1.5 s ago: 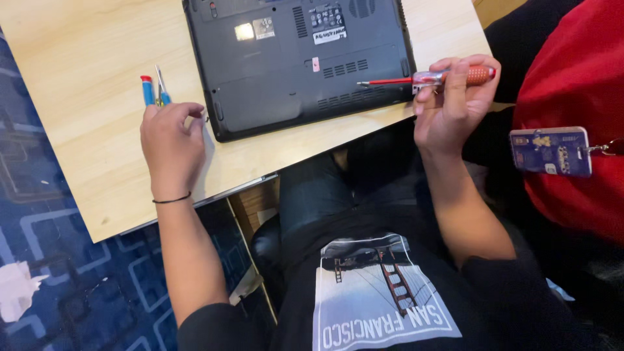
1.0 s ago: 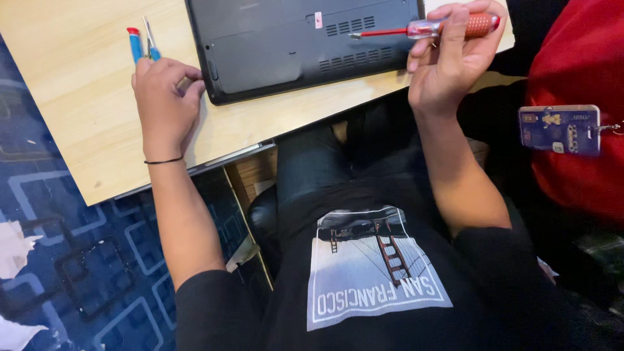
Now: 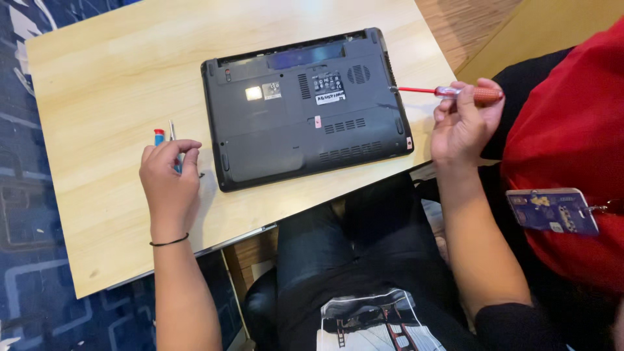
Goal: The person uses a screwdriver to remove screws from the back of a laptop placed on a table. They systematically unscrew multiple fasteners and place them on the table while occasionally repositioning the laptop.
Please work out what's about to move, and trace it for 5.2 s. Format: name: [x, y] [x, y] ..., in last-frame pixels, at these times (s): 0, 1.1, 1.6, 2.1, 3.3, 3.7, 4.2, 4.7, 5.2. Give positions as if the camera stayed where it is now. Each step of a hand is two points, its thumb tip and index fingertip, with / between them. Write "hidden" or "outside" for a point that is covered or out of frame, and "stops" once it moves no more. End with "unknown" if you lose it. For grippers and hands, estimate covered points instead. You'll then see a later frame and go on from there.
black laptop: [307, 107] [310, 125] [312, 128] [308, 130] [300, 116] stops
red-handled screwdriver: [449, 92] [427, 136] [489, 69] [475, 55] [421, 51] [426, 51] [427, 42] [443, 47] [432, 42]
left hand: [197, 150]/[199, 148] [231, 140]/[227, 119] [238, 139]/[231, 116] [240, 131]/[233, 109] [401, 73]/[409, 46] [424, 64]/[420, 58] [421, 67]/[422, 50] [439, 75]/[446, 54] [420, 73]/[426, 64]
right hand: [470, 83]/[484, 83] [455, 116]/[450, 110] [497, 66]/[535, 37] [470, 70]/[501, 32] [400, 56]/[424, 22] [422, 54]/[433, 26] [428, 30]/[431, 14] [431, 41]/[463, 25] [433, 35]/[445, 12]

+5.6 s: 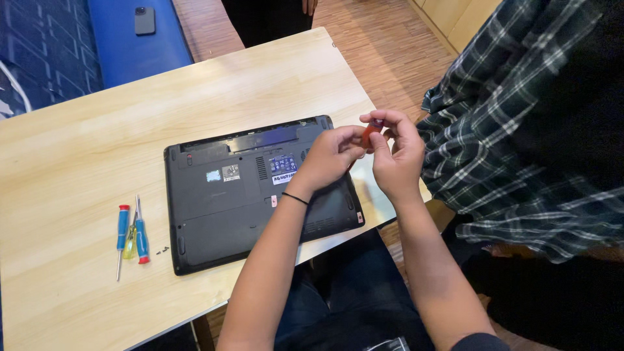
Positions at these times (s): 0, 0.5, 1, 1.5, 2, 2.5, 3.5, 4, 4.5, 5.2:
red-handled screwdriver: [368, 137] [373, 142] [375, 143] [372, 141] [390, 147] [402, 145] [394, 146] [371, 146] [366, 148] [362, 143]
left hand: [367, 152]/[374, 139] [367, 156]/[374, 143] [373, 156]/[366, 145] [370, 159]/[362, 145] [346, 168]/[355, 163] [346, 153]/[347, 149] [334, 148]/[340, 139] [329, 153]/[339, 145] [329, 154]/[339, 146] [361, 166]/[353, 157]
right hand: [368, 131]/[369, 117] [367, 139]/[373, 123] [364, 139]/[371, 121] [367, 139]/[376, 119] [399, 133]/[415, 118] [431, 133]/[443, 127] [397, 132]/[414, 115] [364, 138]/[377, 121] [358, 146]/[364, 129] [358, 143]/[360, 125]

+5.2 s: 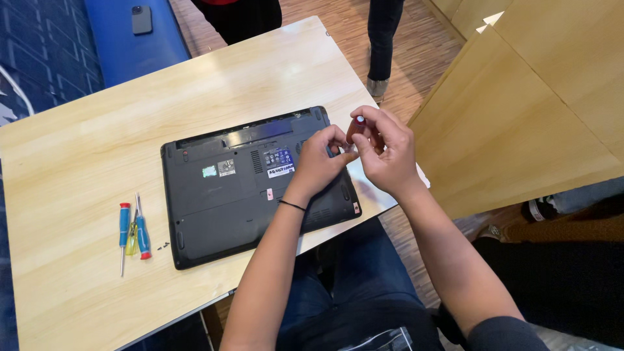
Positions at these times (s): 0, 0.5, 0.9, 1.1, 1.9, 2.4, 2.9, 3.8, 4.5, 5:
black laptop: [257, 186] [257, 186] [257, 186] [257, 186] [257, 186] [257, 186] [262, 181] [293, 172] [298, 194] [287, 216]
red-handled screwdriver: [355, 133] [367, 130] [390, 133] [392, 136] [351, 151] [338, 162] [338, 152] [353, 114] [368, 167] [385, 218]
small black screw: hidden hidden hidden [345, 155] [235, 208] [166, 241] [173, 236] stops
left hand: [357, 156]/[349, 147] [372, 149]/[362, 136] [331, 154]/[344, 143] [337, 160]/[346, 151] [249, 197]/[249, 192] [153, 251]/[156, 244] [212, 269]/[194, 251] [227, 239]/[214, 219] [213, 246]/[208, 219] [210, 264]/[189, 240]
right hand: [351, 133]/[352, 114] [360, 130]/[370, 107] [410, 118]/[421, 110] [417, 120]/[426, 114] [384, 138]/[384, 136] [368, 150]/[371, 149] [361, 137]/[369, 137] [364, 92]/[371, 93] [373, 140]/[371, 140] [394, 188]/[385, 184]

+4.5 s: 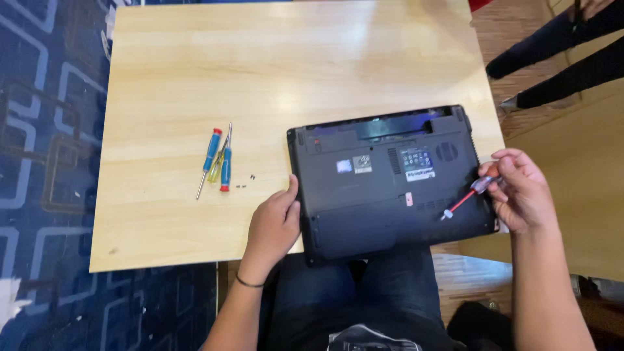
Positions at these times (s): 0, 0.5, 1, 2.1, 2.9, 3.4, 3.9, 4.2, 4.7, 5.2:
black laptop: [390, 183] [377, 200] [351, 209] [358, 204] [351, 206] [378, 207] [393, 199] [390, 203] stops
red-handled screwdriver: [480, 185] [486, 246] [541, 225] [530, 217] [558, 155] [528, 166] [494, 174] [489, 173] [489, 144] [491, 144]
left hand: [297, 203]/[296, 174] [286, 218]/[274, 188] [276, 210]/[269, 186] [287, 197]/[274, 171] [278, 202]/[252, 180] [294, 207]/[287, 181] [309, 224]/[298, 200] [310, 226]/[295, 195] [314, 252]/[298, 220] [318, 290]/[300, 251]
right hand: [501, 160]/[497, 158] [509, 220]/[496, 211] [582, 215]/[573, 209] [566, 210]/[562, 205] [593, 145]/[607, 145] [560, 154]/[576, 149] [520, 161]/[534, 153] [517, 159]/[531, 152] [512, 125]/[531, 121] [510, 128]/[517, 125]

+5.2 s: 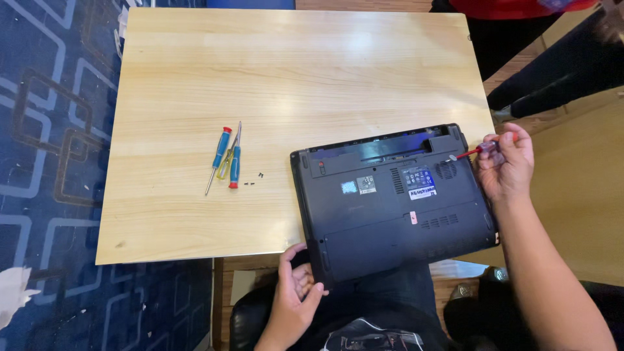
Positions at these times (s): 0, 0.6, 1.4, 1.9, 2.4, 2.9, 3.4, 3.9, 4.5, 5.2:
black laptop: [393, 203] [391, 196] [379, 209] [383, 188] [400, 179] stops
red-handled screwdriver: [485, 147] [489, 178] [470, 167] [449, 95] [307, 130] [295, 149] [288, 142] [289, 125] [292, 127] [298, 122]
left hand: [322, 285]/[304, 247] [327, 265]/[300, 226] [324, 264]/[278, 240] [326, 266]/[313, 271] [368, 264]/[364, 265] [367, 266]/[363, 266] [363, 271]/[353, 283] [295, 128]/[299, 116] [304, 135]/[310, 131] [307, 138]/[310, 125]
right hand: [503, 132]/[509, 129] [511, 164]/[522, 157] [490, 149]/[500, 134] [465, 74]/[485, 61] [301, 126]/[306, 100] [284, 146]/[278, 127] [286, 139]/[274, 130] [287, 121]/[275, 103] [285, 127]/[285, 105] [289, 121]/[286, 100]

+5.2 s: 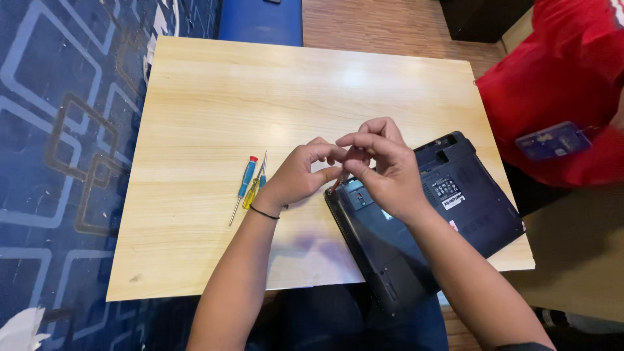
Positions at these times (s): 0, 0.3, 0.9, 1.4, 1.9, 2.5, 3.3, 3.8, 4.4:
red-handled screwdriver: [351, 162] [350, 158] [369, 158] [366, 164] [366, 163] [347, 167] [335, 169] [339, 166] [343, 166]
left hand: [349, 176]/[352, 163] [351, 177]/[348, 169] [326, 144]/[331, 137] [327, 152]/[334, 149] [338, 164]/[350, 159] [330, 164]/[347, 166] [332, 187]/[348, 185] [345, 182]/[357, 176] [348, 181]/[346, 176]
right hand: [343, 161]/[341, 141] [347, 160]/[340, 140] [379, 140]/[387, 128] [375, 142]/[380, 135] [367, 160]/[379, 132] [341, 162]/[357, 142] [331, 160]/[329, 142] [333, 167]/[323, 150] [342, 166]/[336, 142]

